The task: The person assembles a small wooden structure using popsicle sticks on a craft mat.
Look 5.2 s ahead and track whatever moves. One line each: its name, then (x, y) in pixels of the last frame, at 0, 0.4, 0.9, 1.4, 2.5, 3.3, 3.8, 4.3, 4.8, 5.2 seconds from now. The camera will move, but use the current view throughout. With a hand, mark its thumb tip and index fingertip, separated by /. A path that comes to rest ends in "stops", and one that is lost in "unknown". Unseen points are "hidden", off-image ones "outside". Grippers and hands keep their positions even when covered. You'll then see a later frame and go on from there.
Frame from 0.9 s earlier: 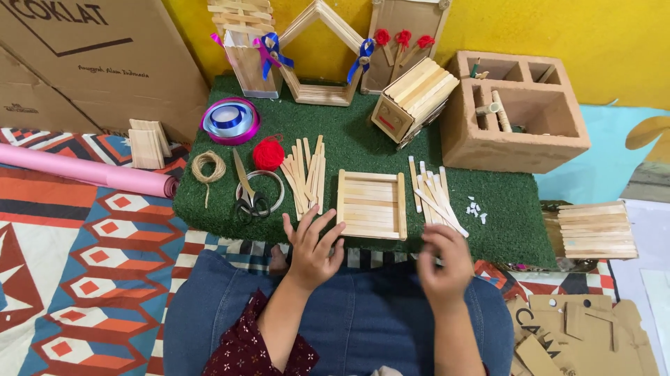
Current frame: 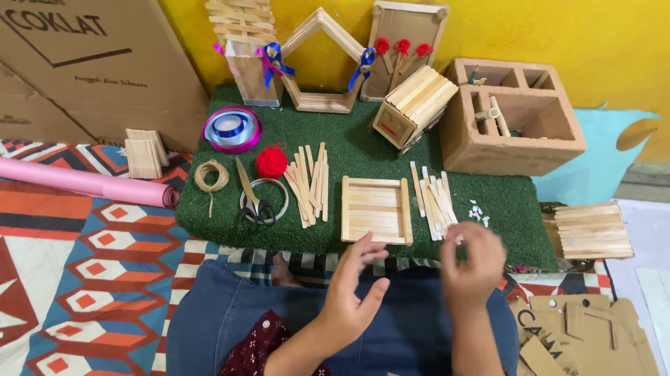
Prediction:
popsicle stick with white tape on its ends: (455, 234) (364, 270) (368, 280) (364, 277) (370, 274) (370, 273) (371, 274) (372, 274) (380, 276) (377, 271)
left hand: (385, 282)/(372, 235) (365, 256)/(373, 244) (372, 265)/(368, 245) (368, 263)/(364, 249) (372, 282)/(375, 263) (372, 285)/(376, 267) (371, 286)/(375, 265) (374, 285)/(376, 268) (376, 291)/(380, 269) (373, 285)/(377, 266)
right hand: (451, 238)/(450, 231) (415, 294)/(413, 275) (430, 319)/(420, 294) (404, 318)/(402, 313) (383, 274)/(383, 262) (379, 275)/(380, 268) (381, 277)/(379, 265) (386, 275)/(387, 265) (390, 272)/(405, 259) (383, 281)/(386, 268)

